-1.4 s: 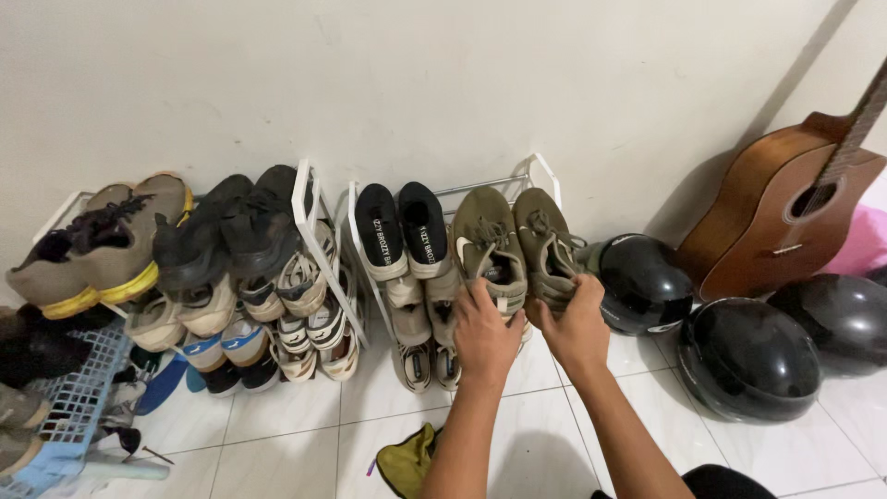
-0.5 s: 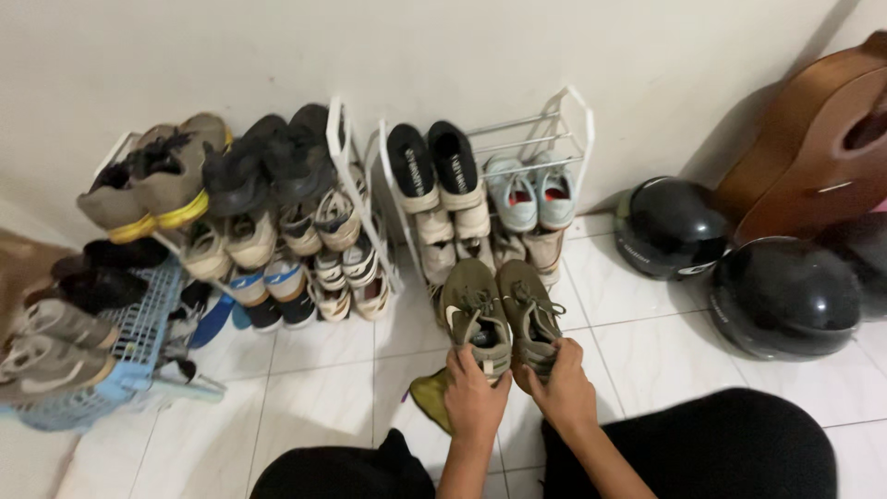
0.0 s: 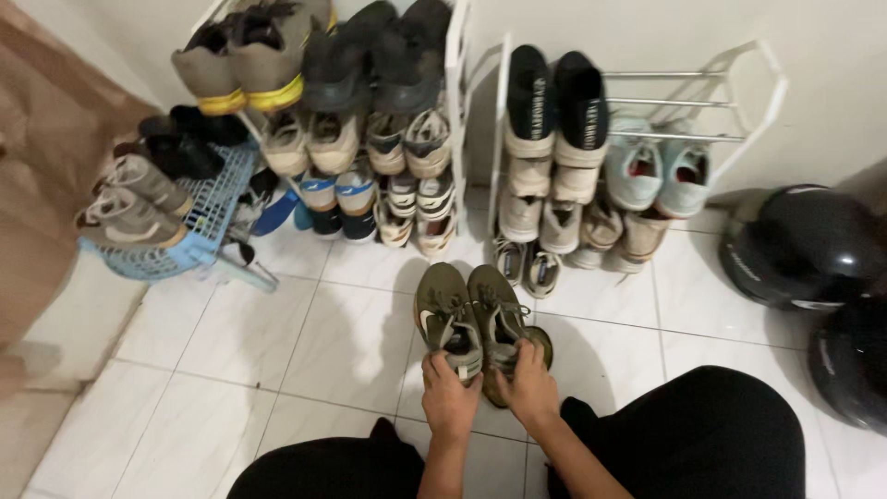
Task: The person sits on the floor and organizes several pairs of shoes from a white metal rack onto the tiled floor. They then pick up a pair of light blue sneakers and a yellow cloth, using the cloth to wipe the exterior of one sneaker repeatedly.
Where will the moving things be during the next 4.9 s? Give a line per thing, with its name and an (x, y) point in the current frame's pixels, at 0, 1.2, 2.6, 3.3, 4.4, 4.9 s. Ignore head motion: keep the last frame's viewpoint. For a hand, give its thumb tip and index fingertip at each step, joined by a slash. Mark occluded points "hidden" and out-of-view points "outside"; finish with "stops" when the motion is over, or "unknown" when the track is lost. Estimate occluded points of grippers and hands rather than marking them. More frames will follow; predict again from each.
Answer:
olive green sneaker: (446, 319) (357, 340) (381, 358) stops
olive green sneaker: (499, 319) (382, 312) (402, 334) stops
black slip-on shoe: (529, 101) (529, 101) (529, 101) (531, 88) (548, 107) (512, 183)
black slip-on shoe: (581, 108) (581, 108) (581, 108) (586, 91) (612, 119) (591, 184)
left hand: (482, 373)/(444, 350) (387, 367)/(363, 365) (529, 211)/(497, 176) (552, 143)/(504, 106) (561, 146)/(538, 129) (530, 233)/(506, 217)
right hand: (496, 371)/(520, 344) (397, 366)/(402, 342) (580, 186)/(621, 153) (559, 146)/(614, 117) (602, 158)/(631, 140) (590, 229)/(612, 206)

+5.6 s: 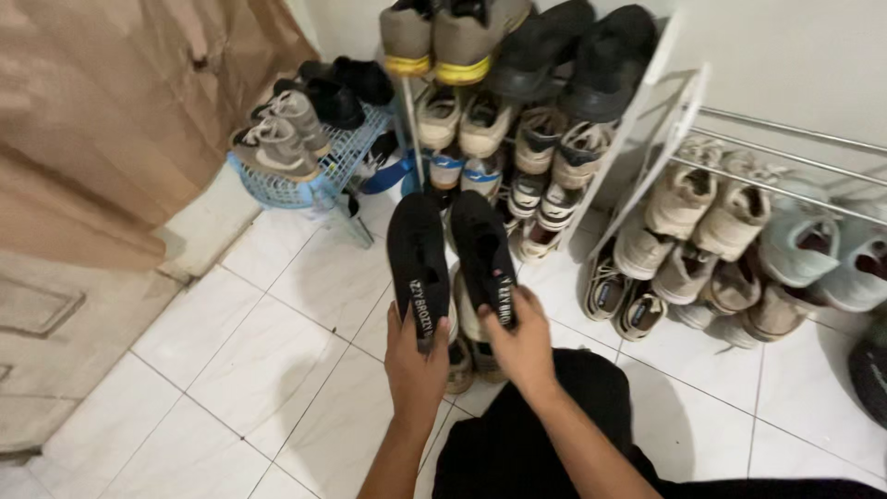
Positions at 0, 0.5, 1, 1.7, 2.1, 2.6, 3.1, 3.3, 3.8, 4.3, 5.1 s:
black slip-on shoe: (419, 269) (339, 333) (342, 358) (352, 353) (368, 341) (368, 341) (368, 341) hidden hidden hidden hidden
black slip-on shoe: (484, 261) (383, 320) (379, 343) (379, 334) (400, 324) (400, 324) (400, 324) (400, 324) hidden hidden hidden
light blue sneaker: (800, 233) (800, 233) (800, 233) (800, 233) (800, 233) (800, 233) (800, 233) (800, 233) (800, 233) (788, 220) (811, 266)
light blue sneaker: (859, 261) (859, 261) (859, 261) (859, 261) (859, 261) (859, 261) (859, 261) (859, 261) (859, 261) (860, 245) outside
left hand: (443, 320)/(422, 301) (362, 368)/(342, 357) (363, 389)/(349, 383) (384, 389)/(340, 377) (409, 341)/(382, 319) (558, 324)/(537, 298) (718, 330)/(701, 297) (746, 326)/(730, 294) (783, 300)/(797, 238) (781, 284)/(765, 255) (808, 331)/(786, 303)
right hand: (483, 305)/(502, 282) (387, 358)/(398, 335) (382, 385)/(388, 357) (395, 374)/(408, 345) (453, 317)/(467, 294) (674, 341)/(692, 326) (800, 376)/(830, 364) (801, 353)/(839, 341) (797, 316)/(865, 283) (794, 291)/(828, 288) (839, 339)/(871, 333)

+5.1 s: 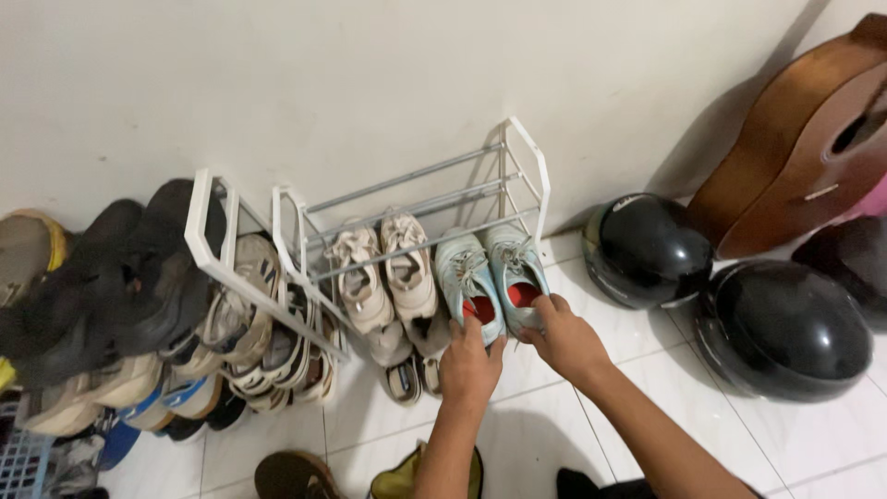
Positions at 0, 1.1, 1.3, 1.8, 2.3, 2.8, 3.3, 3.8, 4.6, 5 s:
light blue sneaker: (468, 286) (532, 375) (538, 382) (537, 389) (552, 379) (538, 385) stops
light blue sneaker: (518, 279) (578, 381) (582, 389) (577, 393) (593, 379) (578, 390) stops
cream chunky sneaker: (362, 277) (362, 277) (362, 277) (362, 277) (362, 277) (362, 277) (362, 277) (338, 278) (347, 287) (373, 308)
cream chunky sneaker: (409, 266) (409, 266) (409, 266) (409, 266) (409, 266) (409, 266) (409, 266) (386, 269) (397, 273) (429, 298)
left hand: (504, 340)/(476, 328) (559, 452)/(538, 438) (561, 463)/(542, 444) (563, 453)/(542, 438) (573, 457)/(561, 425) (512, 429)/(498, 405) (376, 340)/(326, 315) (370, 323)/(340, 299) (376, 321)/(350, 307) (403, 348)/(374, 332)
right hand: (522, 332)/(536, 308) (574, 449)/(594, 431) (578, 456)/(597, 440) (578, 454)/(594, 435) (596, 441)/(603, 433) (556, 422)/(563, 405) (398, 339)/(410, 295) (381, 326)/(388, 287) (393, 320)/(405, 288) (421, 347)/(436, 315)

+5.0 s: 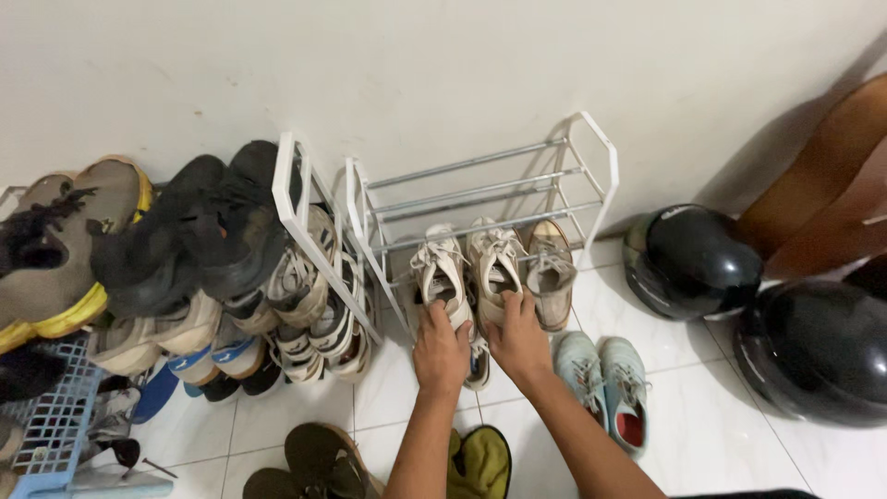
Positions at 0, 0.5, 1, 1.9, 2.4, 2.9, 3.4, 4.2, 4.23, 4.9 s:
cream chunky sneaker: (442, 281) (485, 323) (518, 388) (519, 409) (528, 401) (537, 398) (528, 398) (536, 400) stops
cream chunky sneaker: (498, 277) (550, 324) (581, 398) (570, 405) (573, 392) (582, 389) (576, 386) (579, 372) stops
left hand: (469, 324)/(442, 305) (513, 389)/(483, 372) (544, 457)/(515, 435) (541, 469)/(520, 452) (550, 464)/(536, 449) (557, 456)/(544, 440) (550, 455)/(539, 440) (527, 337)/(501, 296) (527, 334)/(502, 294) (517, 309)/(520, 302)
right hand: (487, 325)/(506, 295) (543, 396)/(569, 366) (571, 466)/(596, 438) (562, 470)/(578, 448) (565, 460)/(573, 442) (574, 457)/(585, 442) (577, 454)/(585, 435) (543, 329)/(558, 285) (542, 328)/(557, 286) (556, 304)/(567, 298)

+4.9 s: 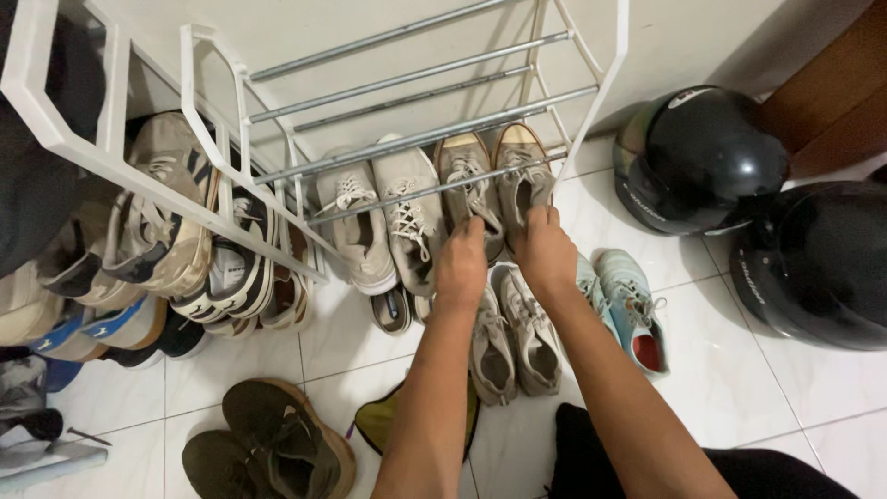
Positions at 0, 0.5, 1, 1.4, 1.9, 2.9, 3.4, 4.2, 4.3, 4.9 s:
beige canvas toe-cap sneaker: (468, 191) (473, 202) (471, 207) (475, 211) (489, 223) (483, 243) (508, 257) (489, 249) (492, 258) (461, 380)
beige canvas toe-cap sneaker: (524, 182) (523, 194) (528, 200) (524, 196) (532, 199) (537, 231) (562, 245) (544, 233) (549, 242) (515, 353)
light grey knit sneaker: (412, 212) (412, 212) (416, 229) (412, 230) (419, 229) (415, 224) (426, 232) (423, 213) stops
yellow cloth with black trim: (381, 419) (381, 419) (381, 419) (381, 419) (381, 419) (381, 419) (381, 419) (381, 419) (381, 419) (434, 427)
left hand: (472, 240)/(475, 232) (484, 235)/(481, 225) (461, 305)/(444, 249) (420, 301)/(435, 261) (430, 317)/(431, 261) (427, 310)/(431, 251) (442, 324)/(448, 259) (441, 314)/(430, 277) (441, 342)/(422, 307) (443, 450)/(439, 421)
right hand: (519, 232)/(533, 224) (533, 240)/(543, 229) (511, 273)/(497, 251) (521, 259)/(504, 237) (541, 244)/(527, 227) (523, 292)/(509, 268) (561, 295)/(550, 275) (537, 284)/(525, 269) (547, 294)/(534, 277) (524, 416)/(508, 403)

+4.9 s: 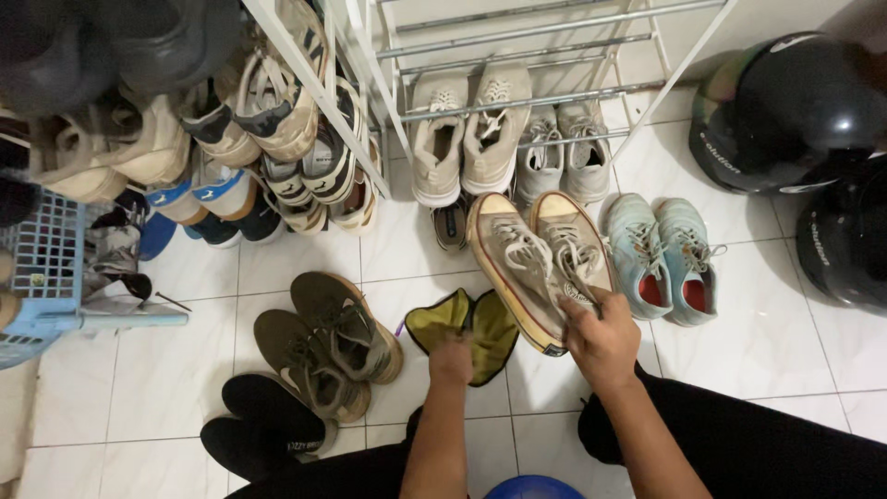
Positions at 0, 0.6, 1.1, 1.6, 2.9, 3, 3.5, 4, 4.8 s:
beige canvas toe-cap sneaker: (517, 272) (440, 317) (425, 315) (416, 295) (391, 268) stops
beige canvas toe-cap sneaker: (572, 255) (502, 289) (475, 298) (479, 298) (489, 311) stops
light grey knit sneaker: (438, 136) (438, 136) (438, 136) (438, 136) (438, 136) (433, 95) (430, 92) (435, 136) (323, 278)
light grey knit sneaker: (496, 125) (496, 125) (496, 125) (496, 125) (496, 125) (495, 92) (494, 89) (492, 128) (413, 234)
yellow cloth with black trim: (463, 333) (469, 394) (486, 376) stops
left hand: (466, 356)/(465, 331) (466, 420)/(467, 411) (440, 329)/(404, 310) (440, 312)/(412, 297) (457, 173)/(421, 123) (456, 175)/(431, 133) (457, 167)/(436, 152) (462, 193)/(437, 185) (370, 308)/(333, 303)
right hand: (571, 313)/(561, 296) (500, 354)/(483, 335) (472, 341)/(459, 329) (489, 335)/(471, 321) (463, 166)/(483, 120) (466, 162)/(483, 128) (468, 159)/(494, 149) (476, 184)/(502, 178) (396, 302)/(430, 275)

